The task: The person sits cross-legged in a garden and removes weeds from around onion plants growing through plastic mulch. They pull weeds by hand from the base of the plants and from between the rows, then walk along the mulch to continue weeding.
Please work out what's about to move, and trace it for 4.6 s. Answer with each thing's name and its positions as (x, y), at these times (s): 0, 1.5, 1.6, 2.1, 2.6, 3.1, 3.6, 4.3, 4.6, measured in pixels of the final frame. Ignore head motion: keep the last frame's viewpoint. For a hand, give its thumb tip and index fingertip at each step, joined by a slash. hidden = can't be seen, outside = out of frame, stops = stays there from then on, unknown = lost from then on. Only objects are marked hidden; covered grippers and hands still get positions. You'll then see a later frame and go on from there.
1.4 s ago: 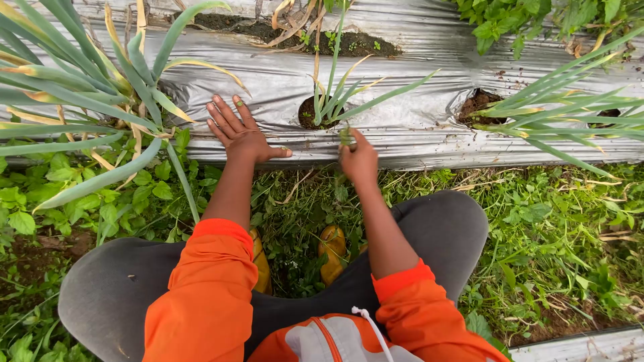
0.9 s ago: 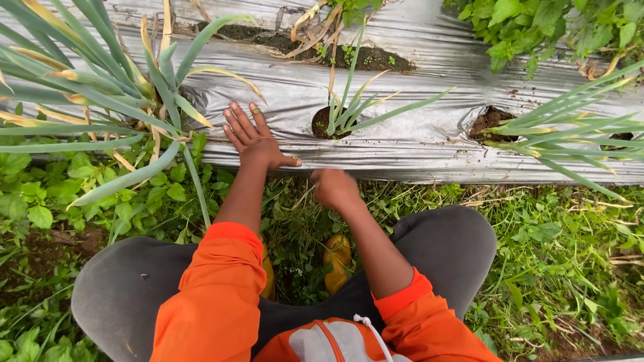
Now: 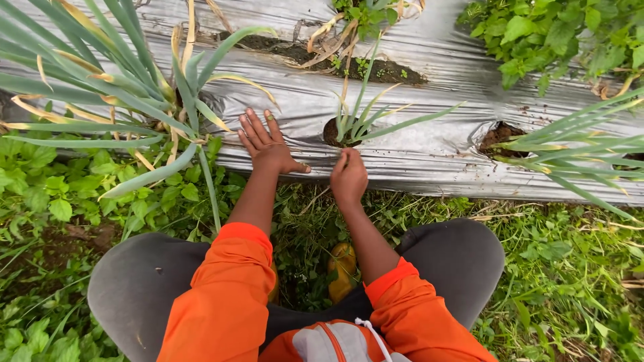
tiny weed with soil: hidden hidden hidden (343, 184) (335, 181) (315, 182) (316, 186) (331, 190) (330, 189)
leafy green weed clump: (211, 149) (211, 149) (211, 149) (211, 149) (211, 149) (211, 149) (214, 157) (216, 136) (224, 132)
left hand: (308, 169)/(265, 113) (309, 171)/(268, 113) (309, 171)/(268, 114) (309, 171)/(269, 114) (306, 171)/(267, 117) (232, 173)/(221, 139) (222, 171)/(207, 164) (194, 134)/(208, 144) (199, 140)/(202, 143)
right hand: (344, 156)/(341, 152) (335, 203)/(339, 193) (336, 198)/(336, 197) (329, 183)/(331, 182) (330, 181)/(331, 176) (316, 186)/(317, 174) (317, 188)/(316, 179) (326, 191)/(325, 185) (327, 190)/(325, 184)

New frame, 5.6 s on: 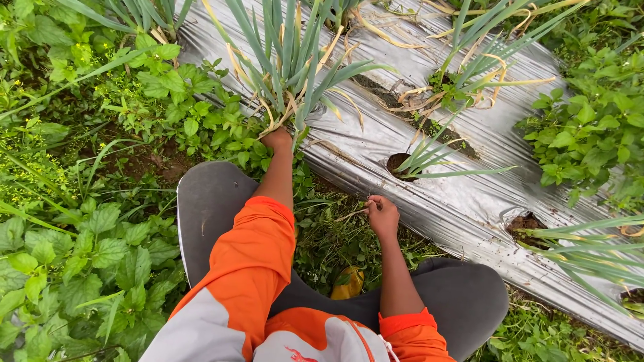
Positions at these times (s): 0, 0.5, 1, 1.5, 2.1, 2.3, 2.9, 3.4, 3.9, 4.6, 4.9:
tiny weed with soil: (372, 204) (373, 204) (374, 203) (372, 200) (373, 199) (372, 200) (370, 200) (372, 201) (372, 199) (365, 197) (362, 195)
left hand: (278, 117)/(267, 124) (282, 121)/(266, 122) (285, 117)/(273, 113) (278, 132)/(281, 125) (274, 124)/(276, 124) (277, 133)/(279, 140) (292, 128)/(291, 135) (288, 127)/(288, 136) (287, 127)/(288, 133) (291, 131)/(293, 135) (303, 165)/(302, 173)
right hand: (371, 203)/(368, 199) (370, 203)/(368, 199) (373, 201)/(370, 197) (370, 198)/(367, 195) (372, 198)/(369, 194) (372, 198)/(368, 194) (371, 198)/(367, 194) (373, 199)/(368, 195) (370, 197)/(366, 194) (366, 196)/(362, 192) (360, 194)/(357, 191)

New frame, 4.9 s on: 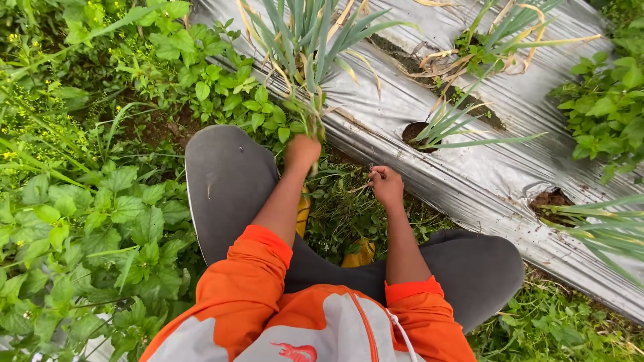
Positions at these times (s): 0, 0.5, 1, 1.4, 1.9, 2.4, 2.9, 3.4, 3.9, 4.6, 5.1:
tiny weed with soil: (375, 175) (376, 178) (352, 145) hidden hidden hidden hidden hidden hidden hidden hidden
leafy green weed clump: (305, 117) (340, 203) hidden hidden hidden hidden hidden hidden hidden hidden hidden
bunch of dry onion leaves: hidden hidden hidden hidden hidden hidden hidden (281, 86) (286, 98) (295, 68) (295, 80)
left hand: (315, 143)/(315, 151) (336, 189)/(322, 178) (322, 89)/(310, 79) (304, 80)/(300, 75) (297, 96)/(305, 84) (291, 78)/(290, 69) (295, 53)/(283, 42) (286, 47)/(262, 37) (284, 41)/(265, 34) stops
right hand: (374, 174)/(371, 171) (373, 177)/(373, 174) (349, 146)/(346, 140) (316, 93)/(317, 92) (321, 80)/(321, 79) (368, 123)/(364, 127) (286, 107)/(296, 79) (299, 79)/(297, 77) (284, 108)/(287, 118) (274, 65)/(275, 76) (279, 70)/(278, 87)

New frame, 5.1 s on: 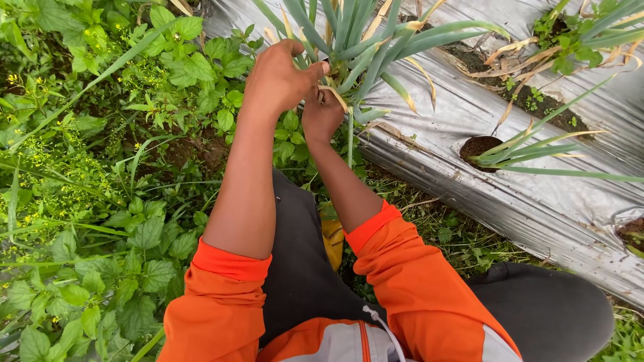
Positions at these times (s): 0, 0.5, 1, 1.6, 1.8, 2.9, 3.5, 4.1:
bunch of dry onion leaves: (333, 96) (333, 103) (338, 120) (310, 98) (311, 97) (304, 102) (307, 98) (397, 169)
withered onion leaf with pale tip: hidden hidden hidden (272, 32) (272, 32) (270, 26) (277, 39) (282, 71)
left hand: (325, 65)/(298, 49) (319, 60)/(306, 64) (321, 55)/(298, 36) (289, 64)/(302, 56) (256, 66)/(269, 50) (291, 60)/(289, 54) (270, 48)/(291, 49) (282, 17)/(300, 30)
right hand: (314, 87)/(313, 106) (318, 97)/(313, 103) (330, 119)/(324, 121) (311, 98)/(306, 101) (318, 102)/(305, 95) (312, 97)/(300, 100) (299, 92)/(297, 97) (402, 170)/(397, 179)

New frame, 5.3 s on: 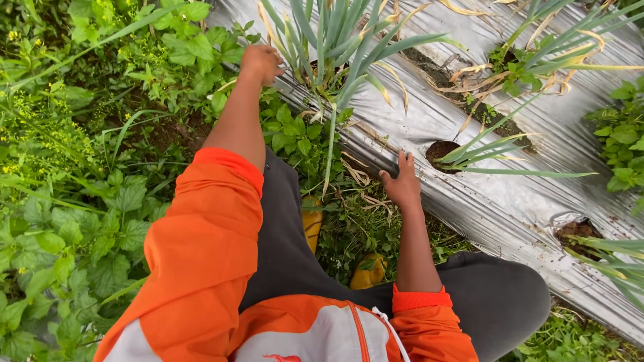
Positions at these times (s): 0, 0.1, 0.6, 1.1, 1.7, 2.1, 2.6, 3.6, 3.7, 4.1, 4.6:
thin dry leaf strip: hidden hidden hidden hidden hidden (283, 86) (281, 95) (286, 110) (286, 112) (313, 124) (298, 125)
left hand: (273, 75)/(278, 75) (289, 74)/(283, 65) (279, 67)/(278, 72) (264, 66)/(277, 62) (282, 85)/(277, 86) (271, 91)/(272, 95) (285, 88)/(279, 86) (314, 96)/(291, 78) (314, 98)/(292, 91) (309, 102)/(306, 104) (320, 140)/(315, 141)

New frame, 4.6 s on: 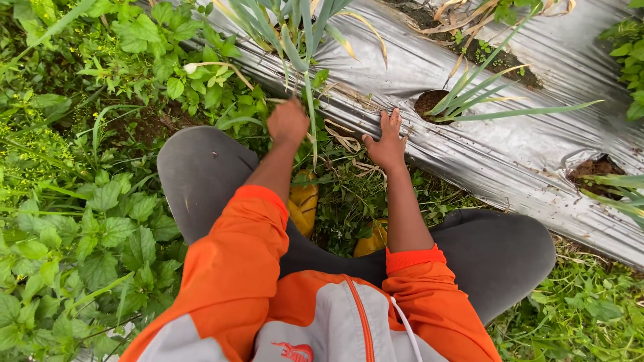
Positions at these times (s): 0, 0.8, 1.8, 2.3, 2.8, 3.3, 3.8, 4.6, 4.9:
thin dry leaf strip: (276, 101) (279, 121) (287, 135) (291, 107) (300, 125) (306, 144) hidden hidden hidden
small broadleaf weed: (319, 79) (319, 79) (319, 79) (314, 87) (323, 123) hidden hidden hidden hidden
left hand: (301, 113)/(298, 114) (312, 134)/(287, 123) (319, 143)/(291, 129) (315, 116)/(308, 103) (315, 136)/(315, 133) (314, 159)/(313, 162) (307, 136)/(304, 143) (300, 82)/(289, 73) (293, 88)/(287, 87)

